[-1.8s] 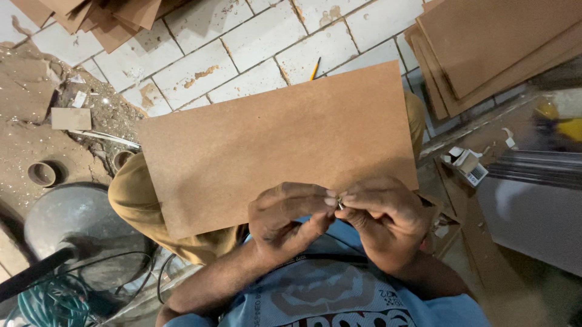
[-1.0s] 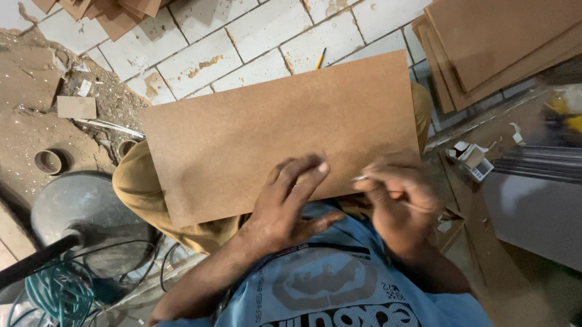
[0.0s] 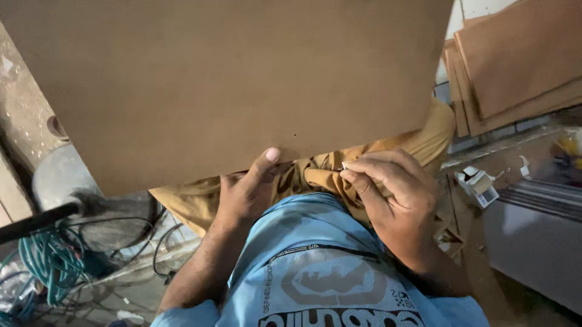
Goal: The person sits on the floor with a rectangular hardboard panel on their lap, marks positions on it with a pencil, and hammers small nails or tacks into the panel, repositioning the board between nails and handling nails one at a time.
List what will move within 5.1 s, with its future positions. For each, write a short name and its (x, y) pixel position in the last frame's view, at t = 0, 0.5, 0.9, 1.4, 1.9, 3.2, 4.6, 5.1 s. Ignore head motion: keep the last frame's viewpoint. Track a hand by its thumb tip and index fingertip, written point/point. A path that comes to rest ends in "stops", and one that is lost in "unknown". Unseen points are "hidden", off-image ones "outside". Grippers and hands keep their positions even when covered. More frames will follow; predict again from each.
brown hardboard panel: (236, 68) (276, 87) (274, 96) (265, 106) (320, 35) (301, 69) (277, 58) (259, 63)
small metal fastener: (346, 165) (306, 170) (310, 165) (311, 146) (324, 73) (285, 138) stops
left hand: (274, 154)/(271, 133) (280, 177)/(284, 158) (293, 180)/(295, 170) (275, 176)/(290, 154) (310, 151)/(314, 122) (271, 148)/(269, 128) (284, 146)/(281, 135) (282, 146)/(275, 130)
right hand: (348, 171)/(353, 162) (311, 174)/(310, 165) (314, 167)/(319, 161) (318, 162)/(311, 143) (327, 87)/(335, 74) (309, 55)/(319, 46) (326, 183)/(319, 162) (329, 177)/(316, 165)

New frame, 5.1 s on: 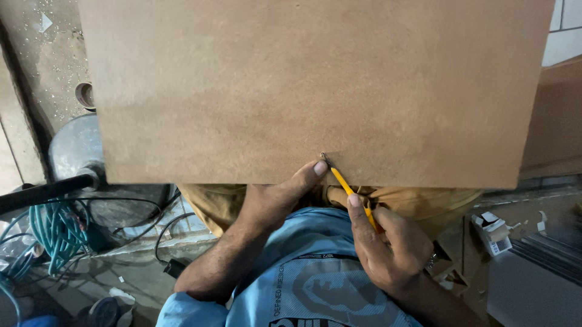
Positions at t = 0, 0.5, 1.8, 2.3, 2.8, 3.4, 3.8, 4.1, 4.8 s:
brown hardboard panel: (314, 82) (329, 83) (313, 80) (294, 83) (294, 60) (293, 49) stops
thin yellow screwdriver: (346, 186) (346, 183) (339, 173) (332, 172) (500, 72) (424, 104) stops
claw hammer with wooden handle: hidden hidden hidden hidden (327, 136) (327, 136) (337, 96) (319, 86) (316, 87)
left hand: (318, 167)/(312, 148) (321, 163)/(314, 144) (320, 163)/(317, 154) (317, 161)/(313, 153) (301, 82)/(304, 81) (311, 78)/(317, 81) (281, 59)/(273, 38) (287, 82)/(272, 50) (294, 86)/(271, 48)
right hand: (359, 209)/(353, 198) (358, 206)/(356, 193) (348, 201)/(350, 179) (343, 201)/(340, 174) (471, 104)/(498, 72) (339, 118)/(354, 124) (327, 94)/(343, 83) (306, 78)/(321, 74) (305, 84)/(319, 78)

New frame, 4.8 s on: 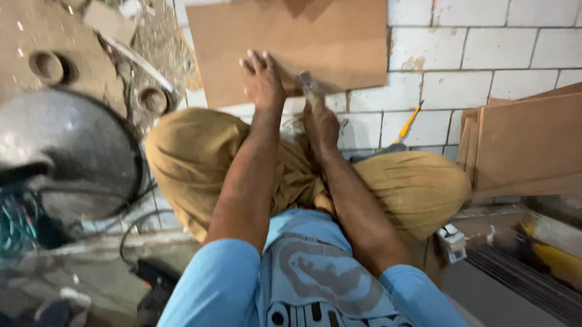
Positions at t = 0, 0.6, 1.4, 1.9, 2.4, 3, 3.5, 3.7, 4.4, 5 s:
brown hardboard panel: (289, 49) (287, 43) (342, 77) (460, 45) outside stops
brown hardboard panel: (535, 141) (535, 141) (535, 141) (535, 141) (535, 141) (535, 141) (546, 157) (544, 154) (553, 155) (559, 157)
claw hammer with wooden handle: (313, 94) (324, 139) (317, 156) stops
left hand: (286, 86)/(265, 43) (252, 55)/(218, 46) (287, 126)/(282, 117) (181, 64)/(127, 33) (220, 67)/(213, 57) (206, 78)/(196, 68) (188, 75)/(178, 62) (188, 74)/(178, 61) (193, 75)/(182, 66) (198, 76)/(187, 65)
right hand: (300, 88)/(314, 83) (299, 126)/(325, 116) (389, 116)/(420, 96) (417, 82)/(420, 83) outside (495, 160)/(499, 164) (467, 173)/(473, 173) (457, 170)/(463, 170) (465, 172)/(467, 172) (468, 168)/(475, 170)

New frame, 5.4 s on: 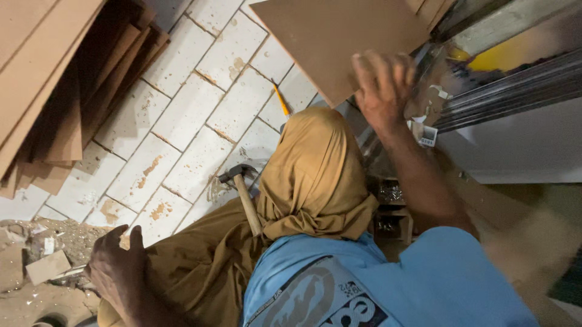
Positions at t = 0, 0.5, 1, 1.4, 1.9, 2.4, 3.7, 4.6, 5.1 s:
brown hardboard panel: (341, 38) (413, 67) (214, 183) (238, 208) (242, 203) (251, 211) (256, 242) stops
left hand: (136, 230)/(124, 230) (180, 206)/(170, 200) (243, 220)/(241, 205) (262, 252)/(259, 238) (267, 258)/(268, 254) (267, 274)/(266, 272) (321, 252)/(318, 234) (290, 206)/(290, 202) (288, 203)/(287, 199)
right hand: (360, 77)/(360, 61) (423, 70)/(415, 73) (356, 148)/(350, 142) (414, 178)/(422, 176) (402, 210)/(408, 209) (392, 207)/(396, 205) (361, 216)/(363, 210) (376, 175)/(381, 178) (374, 178)/(373, 176)

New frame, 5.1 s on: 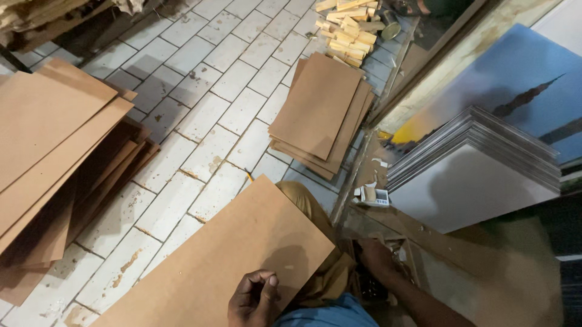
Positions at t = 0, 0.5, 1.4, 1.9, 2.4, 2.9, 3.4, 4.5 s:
brown hardboard panel: (223, 268) (223, 268) (223, 268) (223, 268) (192, 307) (179, 317) (173, 321) (109, 260)
small metal fastener: hidden hidden (269, 278) (264, 283) (276, 297) (271, 309) (271, 309) (171, 237)
left hand: (272, 281)/(271, 277) (269, 276)/(266, 271) (268, 288)/(264, 280) (268, 313)/(251, 288) outside outside outside (177, 285)/(182, 265)
right hand: (360, 248)/(359, 245) (332, 239)/(329, 235) (276, 284)/(275, 279) (273, 281)/(271, 278) (280, 296)/(279, 291) (273, 305)/(272, 301) (273, 304)/(273, 301) (177, 251)/(183, 254)

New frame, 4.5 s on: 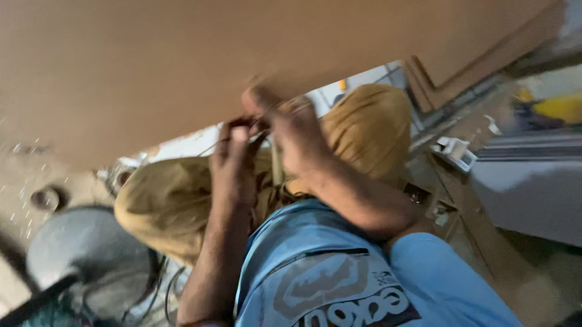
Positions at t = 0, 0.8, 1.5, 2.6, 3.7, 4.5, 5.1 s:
brown hardboard panel: (227, 55) (296, 3) outside (175, 11) (160, 31) (135, 53) (159, 60)
thin yellow screwdriver: (343, 84) hidden hidden (275, 138) (271, 135) (270, 134) (275, 138)
small metal fastener: (254, 81) (252, 116) (260, 110) (251, 111) stops
left hand: (242, 129)/(249, 114) (246, 129)/(236, 115) (256, 122)/(262, 117) (247, 127)/(263, 121) (247, 126)/(279, 134) (248, 129)/(281, 131) (252, 131)/(270, 129)
right hand: (255, 97)/(257, 104) (292, 60)/(303, 47) (290, 42)/(304, 16) (285, 166)/(275, 134) (283, 168)/(273, 135) (283, 162)/(271, 137) (284, 148)/(270, 130)

